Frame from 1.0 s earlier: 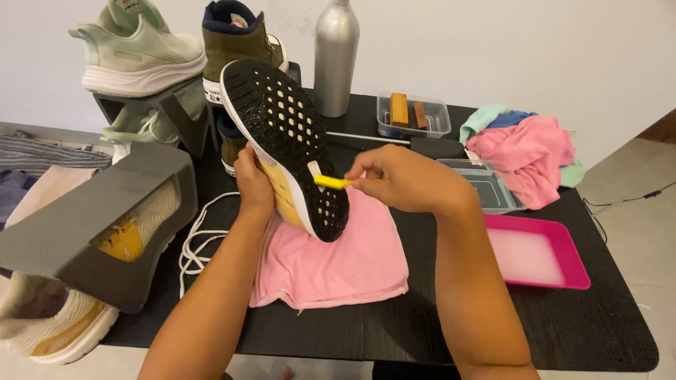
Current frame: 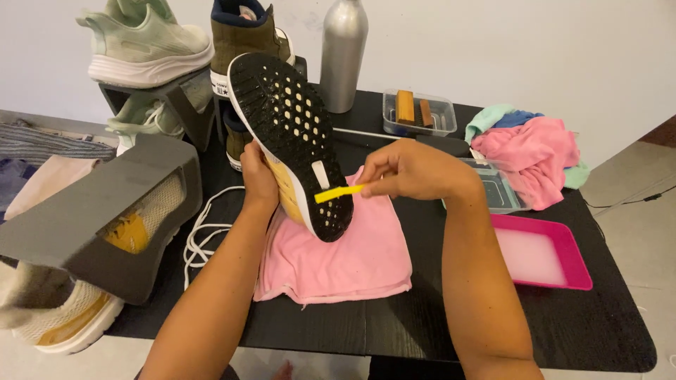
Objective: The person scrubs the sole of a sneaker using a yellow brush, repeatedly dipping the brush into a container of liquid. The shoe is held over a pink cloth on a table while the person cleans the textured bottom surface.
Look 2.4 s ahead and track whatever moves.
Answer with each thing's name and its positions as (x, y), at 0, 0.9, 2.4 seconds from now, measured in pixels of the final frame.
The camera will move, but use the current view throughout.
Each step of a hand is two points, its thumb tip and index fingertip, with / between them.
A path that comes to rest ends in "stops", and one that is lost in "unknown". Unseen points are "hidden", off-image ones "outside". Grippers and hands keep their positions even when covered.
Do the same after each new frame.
yellow toothbrush: (351, 190) (349, 208) (353, 234)
right hand: (364, 197)/(358, 191) (360, 215)/(357, 210) (360, 235)/(366, 240)

